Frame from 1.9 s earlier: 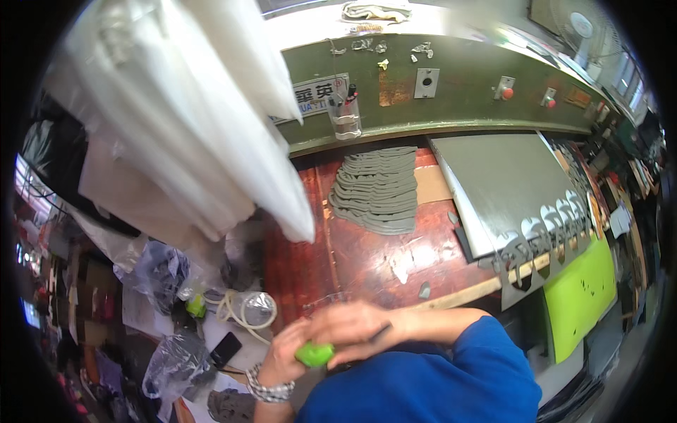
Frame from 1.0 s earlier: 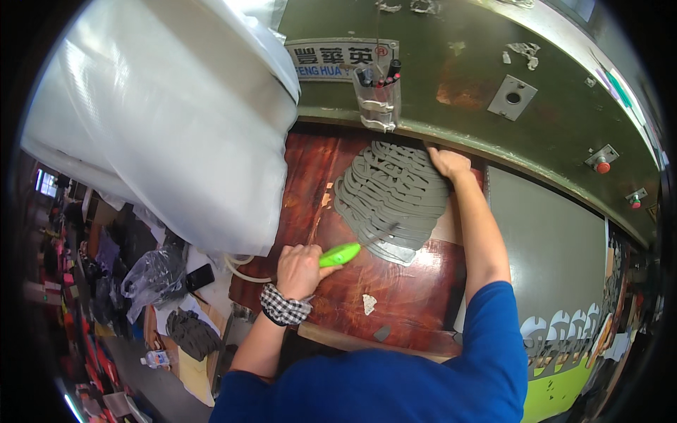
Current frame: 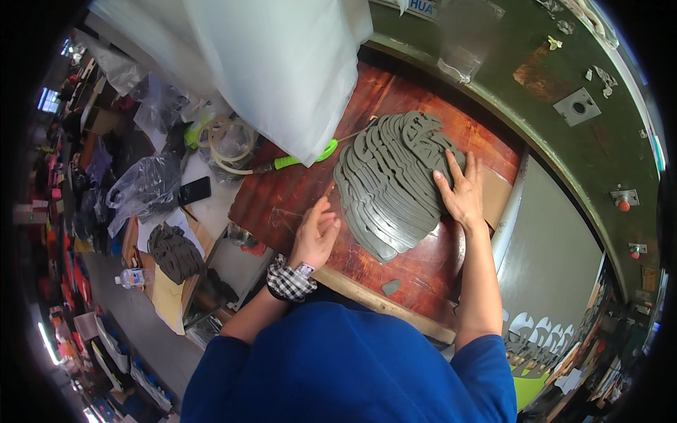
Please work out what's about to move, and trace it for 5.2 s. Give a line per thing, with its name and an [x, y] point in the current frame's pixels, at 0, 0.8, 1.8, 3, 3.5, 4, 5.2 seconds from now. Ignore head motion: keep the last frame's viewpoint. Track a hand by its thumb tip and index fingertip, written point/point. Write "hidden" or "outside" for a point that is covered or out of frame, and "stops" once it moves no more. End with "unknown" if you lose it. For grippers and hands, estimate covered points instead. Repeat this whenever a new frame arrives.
thick stack of grey cut pieces: [395, 182] [454, 133] [377, 239] [361, 237] [364, 233] [196, 295] [178, 274]
left hand: [338, 222]/[325, 196] [459, 166]/[423, 124] [358, 269]/[365, 212] [345, 259]/[329, 206] [351, 251]/[331, 194] [196, 310]/[179, 277] [180, 270]/[164, 249]
right hand: [434, 174]/[450, 152] [443, 177]/[453, 164] [399, 265]/[394, 201] [399, 250]/[410, 204] [405, 243]/[429, 190] [229, 302]/[227, 272] [224, 285]/[229, 285]

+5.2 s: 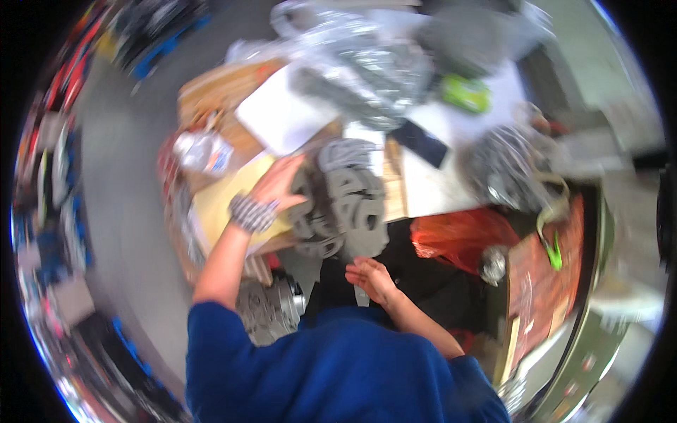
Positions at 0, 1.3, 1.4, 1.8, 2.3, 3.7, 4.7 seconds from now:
left hand: [301, 199]/[301, 154] [549, 311]/[549, 309] [556, 312]/[555, 310] [434, 237]/[434, 225] [321, 255]/[319, 252] [347, 237]/[379, 220] [322, 45]/[319, 12]
right hand: [357, 259]/[353, 256] [512, 355]/[511, 350] [516, 353]/[515, 348] [533, 313]/[531, 309] [455, 295]/[453, 285] [477, 275]/[475, 263] [462, 282]/[460, 271]

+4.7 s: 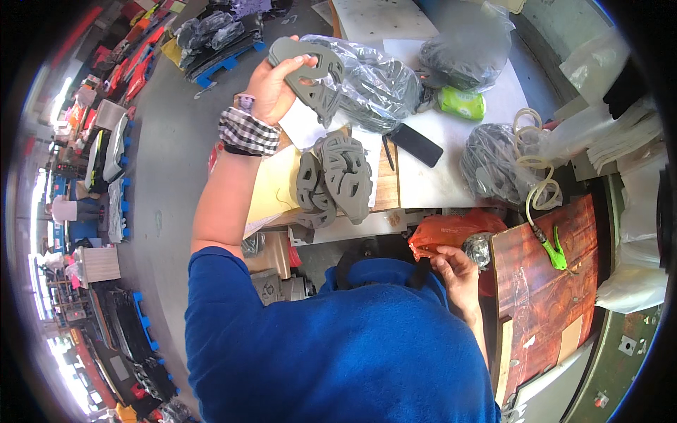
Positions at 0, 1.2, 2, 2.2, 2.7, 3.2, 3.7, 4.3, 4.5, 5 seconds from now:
thin bunch of grey cut pieces: [310, 76] [339, 81] [320, 88] [317, 96] [297, 125] [282, 118] [266, 130] [265, 140] [301, 166] [305, 235]
left hand: [295, 57]/[299, 40] [303, 35]/[307, 20] [286, 58]/[292, 40] [276, 64]/[294, 41] [258, 114]/[267, 81] [242, 122]/[224, 91] [237, 119]/[240, 101] [248, 130]/[253, 118] [268, 152]/[278, 131] [296, 239]/[285, 209]
right hand: [437, 260]/[437, 249] [376, 152]/[374, 134] [351, 160]/[355, 147] [332, 173]/[335, 156] [314, 189]/[309, 179] [349, 134]/[356, 112] [334, 187]/[346, 155] [411, 210]/[409, 197] [323, 211]/[320, 161] [324, 257]/[312, 234]

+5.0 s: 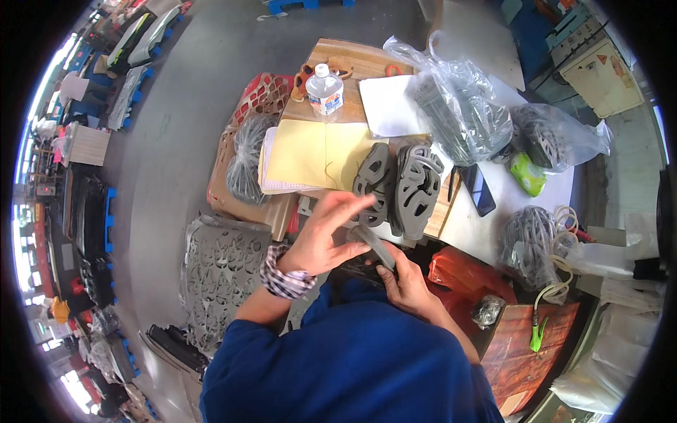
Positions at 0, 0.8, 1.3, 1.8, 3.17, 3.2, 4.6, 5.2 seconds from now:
thin bunch of grey cut pieces: [374, 243] [372, 191] [373, 192] [375, 191] [366, 189] [365, 187] hidden hidden
left hand: [367, 246]/[374, 211] [367, 158]/[368, 153] [376, 166]/[374, 145] [378, 173]/[383, 151] [368, 162]/[363, 145] [366, 160]/[360, 144] outside outside
right hand: [378, 270]/[377, 242] [378, 225]/[370, 218] [380, 225]/[374, 216] [379, 227]/[373, 219] [357, 239]/[364, 237] [357, 239]/[365, 236] outside outside

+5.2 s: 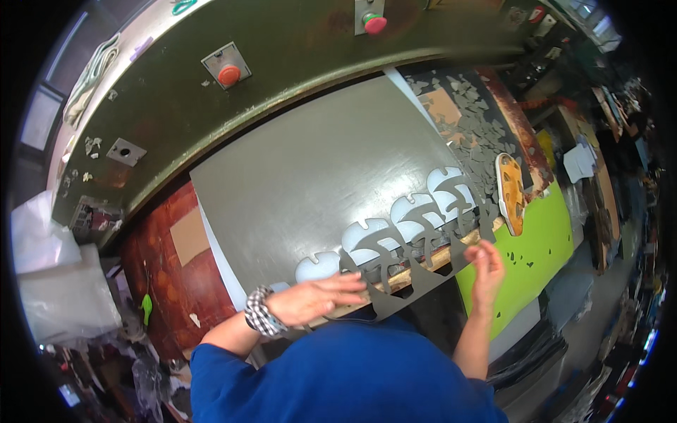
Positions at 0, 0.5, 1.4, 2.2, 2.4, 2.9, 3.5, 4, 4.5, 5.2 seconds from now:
yellow cutting die: [511, 194] [501, 188] [507, 186] [271, 212] [282, 222] [282, 222] [282, 222] [282, 222] [305, 279] [376, 251]
large grey sheet with cutouts: [333, 190] [333, 190] [333, 190] [333, 190] [347, 198] [354, 247] [347, 250] [350, 278] [347, 338] [347, 338]
red-brown sliding cutting board: [185, 270] [185, 270] [185, 270] [185, 270] [198, 283] [200, 307] [197, 303] [203, 328] [224, 360] [224, 360]
left hand: [330, 304]/[356, 291] [415, 273]/[425, 245] [253, 263]/[236, 249] [250, 265]/[231, 248] [242, 264]/[229, 251] [256, 296]/[255, 299] [267, 282]/[267, 286] [291, 322]/[291, 326] [294, 337]/[284, 331] [288, 328]/[280, 326]
right hand: [480, 251]/[479, 243] [488, 221]/[510, 192] [527, 191]/[498, 177] [271, 261]/[258, 229] [301, 290]/[287, 274] [486, 143]/[525, 131] [479, 174]/[479, 175] [503, 200]/[508, 195] [320, 341]/[308, 318] [399, 318]/[405, 274]

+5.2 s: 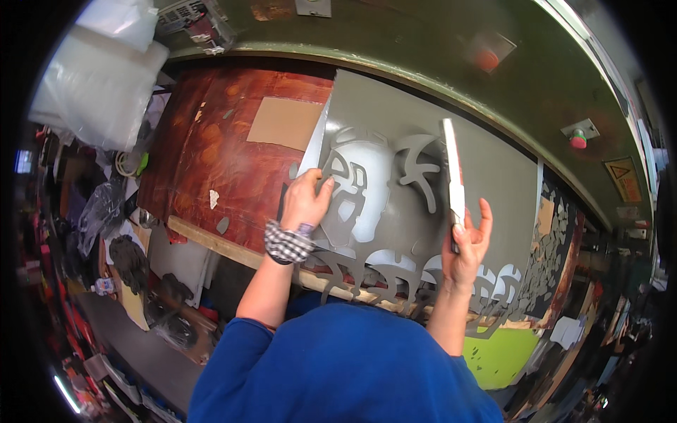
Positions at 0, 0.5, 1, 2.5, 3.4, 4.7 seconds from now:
yellow cutting die: [453, 180] [464, 191] [412, 160] [425, 128] [472, 176] [471, 128]
large grey sheet with cutouts: [423, 185] [423, 185] [432, 182] [439, 165] [426, 184] [435, 157]
red-brown sliding cutting board: [238, 159] [238, 159] [246, 139] [239, 118] [251, 133] [272, 91]
grey cut-out shoe piece: [417, 169] [344, 170] [344, 170] [344, 170] [344, 170] hidden
left hand: [327, 182]/[318, 178] [405, 320]/[403, 319] [306, 217]/[300, 208] [330, 169]/[325, 179] [390, 172]/[380, 179] [312, 127]/[311, 129]
right hand: [458, 227]/[479, 198] [453, 244]/[488, 215] [400, 209]/[442, 165] [503, 172]/[516, 162] [488, 211]/[480, 180] [553, 148]/[584, 157]

